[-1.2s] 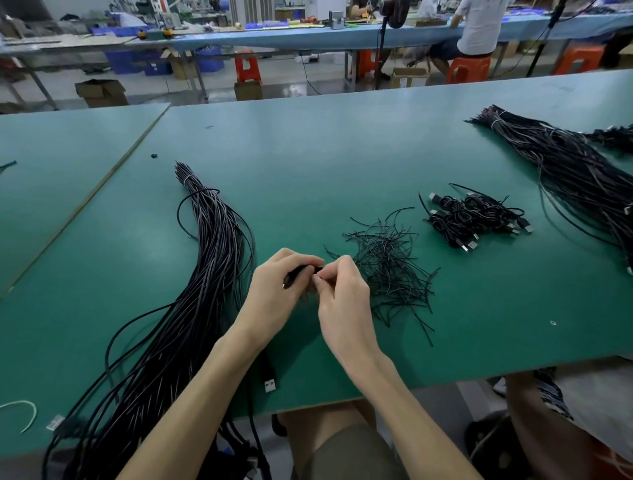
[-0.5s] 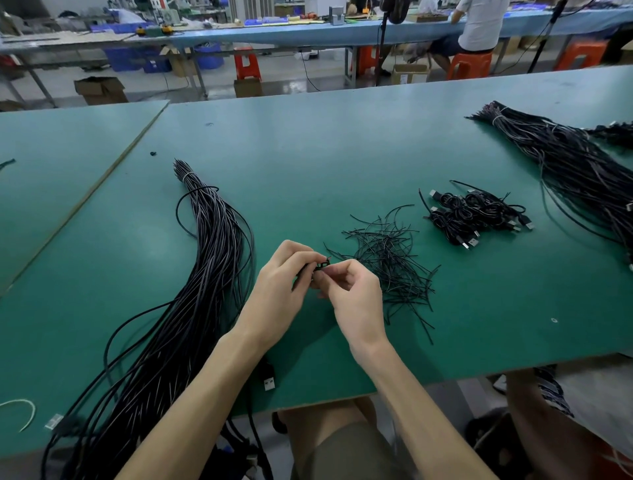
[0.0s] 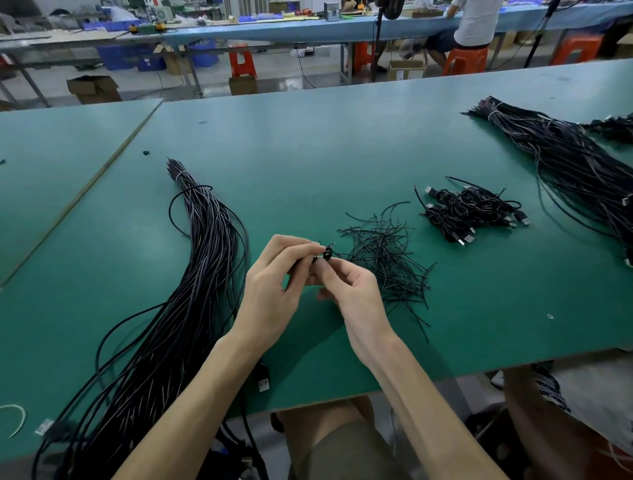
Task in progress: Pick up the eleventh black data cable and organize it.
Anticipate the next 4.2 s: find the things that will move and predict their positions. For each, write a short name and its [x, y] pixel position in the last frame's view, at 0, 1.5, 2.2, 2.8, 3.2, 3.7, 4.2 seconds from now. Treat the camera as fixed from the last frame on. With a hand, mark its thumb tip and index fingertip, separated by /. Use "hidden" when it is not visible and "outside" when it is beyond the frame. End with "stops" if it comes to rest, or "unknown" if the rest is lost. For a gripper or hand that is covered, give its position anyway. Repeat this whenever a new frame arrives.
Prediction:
coiled black USB cable: [320, 256] [304, 262] [301, 274] [317, 267] [304, 273] [286, 285] [303, 265]
left hand: [302, 255]/[317, 246] [317, 270]/[319, 245] [309, 266]/[312, 281] [310, 272]/[325, 255] [305, 265]/[310, 268] [293, 250]/[306, 253] [303, 264]/[304, 257]
right hand: [318, 261]/[305, 263] [324, 266]/[323, 275] [306, 287]/[313, 297] [326, 267]/[327, 280] [307, 279]/[316, 291] stops

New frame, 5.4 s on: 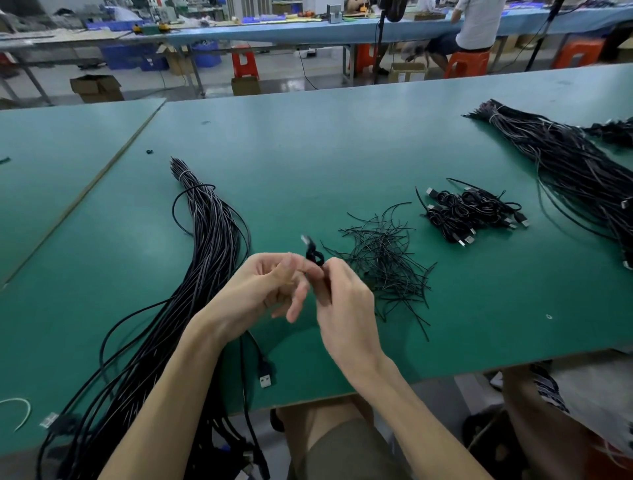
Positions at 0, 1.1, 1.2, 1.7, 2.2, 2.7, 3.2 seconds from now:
coiled black USB cable: [315, 257] [320, 272] [317, 272] [307, 257] [305, 252] [308, 254] [302, 245]
left hand: [298, 250]/[316, 279] [322, 272]/[329, 277] [315, 270]/[326, 266] [306, 263]/[312, 269] [299, 247]/[305, 270] [302, 249]/[314, 264] [297, 237]/[305, 245]
right hand: [315, 276]/[320, 285] [333, 262]/[334, 280] [331, 262]/[330, 279] [321, 284]/[314, 275] [305, 277]/[308, 270] [302, 277]/[311, 261] [313, 273]/[314, 257]

